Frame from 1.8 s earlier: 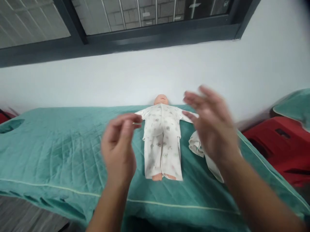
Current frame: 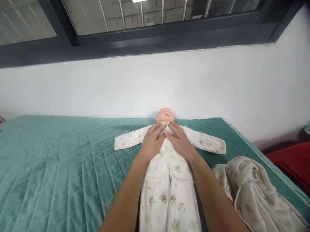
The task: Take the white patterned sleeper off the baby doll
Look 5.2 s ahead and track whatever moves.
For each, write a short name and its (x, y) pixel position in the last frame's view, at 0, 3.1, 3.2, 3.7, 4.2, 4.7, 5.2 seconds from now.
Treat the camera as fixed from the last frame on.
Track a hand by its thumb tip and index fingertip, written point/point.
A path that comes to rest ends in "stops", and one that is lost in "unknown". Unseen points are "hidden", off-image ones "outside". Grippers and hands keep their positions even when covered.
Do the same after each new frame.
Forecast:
white patterned baby shirt: (167, 151) (169, 152) (169, 153) (169, 153) (169, 153) (158, 150) (146, 148)
left hand: (165, 133)/(167, 126) (156, 142)/(165, 145) (160, 141)/(168, 143) (174, 147)/(172, 144) (171, 150)/(169, 151) (160, 139)/(159, 141) (147, 135)/(146, 130)
right hand: (166, 131)/(165, 125) (171, 132)/(169, 131) (170, 136)/(168, 137) (173, 142)/(173, 146) (181, 136)/(182, 142) (188, 132)/(187, 129) (186, 135)/(183, 128)

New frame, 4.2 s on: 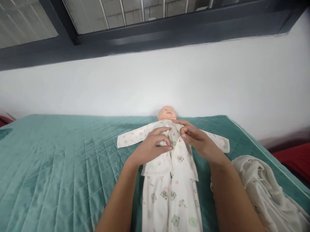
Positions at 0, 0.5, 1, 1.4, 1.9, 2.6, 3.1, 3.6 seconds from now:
white patterned baby shirt: (171, 151) (160, 148) (146, 147) (140, 149) (137, 150) (139, 153) (143, 152) (144, 155)
baby doll: (170, 157) (170, 157) (170, 157) (170, 157) (170, 157) (170, 153) (175, 153) (171, 154)
left hand: (173, 148)/(170, 149) (162, 138)/(161, 139) (149, 133)/(148, 128) (138, 135)/(140, 130) (136, 133)/(135, 132) (137, 132)/(138, 128) (131, 138)/(135, 131) (141, 139)/(141, 127)
right hand: (182, 134)/(183, 141) (190, 130)/(190, 127) (188, 134)/(185, 126) (202, 138)/(196, 130) (197, 135)/(193, 128) (144, 138)/(145, 136) (151, 131)/(148, 126) (154, 128)/(152, 124)

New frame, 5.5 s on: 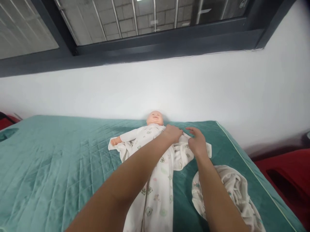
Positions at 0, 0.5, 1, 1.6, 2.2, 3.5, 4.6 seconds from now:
white patterned baby pants: (156, 184) (156, 184) (156, 184) (156, 184) (148, 177) (151, 175) (150, 181)
baby doll: (154, 148) (147, 147) (150, 150) (153, 143) stops
left hand: (178, 140)/(180, 136) (169, 131)/(172, 130) (169, 136)/(170, 131) (134, 134)/(139, 133) (145, 138)/(146, 130) (149, 142)/(148, 148) (124, 163)/(121, 176)
right hand: (191, 140)/(186, 130) (191, 139)/(195, 133) (195, 131)/(196, 130) (162, 136)/(165, 131) (150, 145)/(152, 132) (152, 147)/(156, 150) (155, 152)/(157, 152)

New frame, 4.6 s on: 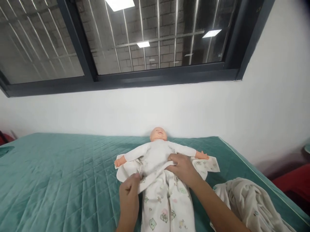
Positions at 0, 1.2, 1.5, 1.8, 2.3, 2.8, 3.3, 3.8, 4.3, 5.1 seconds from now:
white patterned baby pants: (167, 200) (166, 213) (165, 216) (165, 218) outside outside outside outside hidden hidden
left hand: (141, 176)/(136, 193) (149, 176)/(149, 178) (148, 174)/(148, 178) (148, 172)/(148, 174) (148, 184)/(146, 190) (153, 220)/(154, 222) outside unknown
right hand: (168, 166)/(171, 166) (175, 178)/(184, 184) (175, 190)/(189, 197) (176, 204)/(177, 193) (178, 189)/(183, 194) (181, 215)/(185, 221) outside outside unknown

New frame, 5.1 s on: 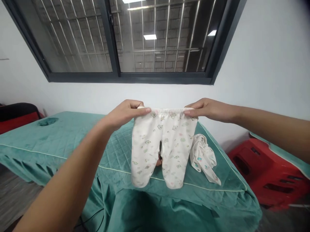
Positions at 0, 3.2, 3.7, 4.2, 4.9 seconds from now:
white patterned baby shirt: hidden (164, 135) (157, 135) (158, 135) (150, 138)
white patterned baby pants: (163, 143) (132, 149) (136, 147) (163, 149) (161, 151)
left hand: (151, 111)/(139, 118) (118, 152)/(120, 144) (149, 142)/(151, 140) (174, 157)/(179, 150) (160, 149)/(163, 147)
right hand: (185, 113)/(185, 121) (159, 132)/(164, 134) (161, 143)/(159, 140) (159, 136)/(162, 134) (169, 157)/(164, 150)

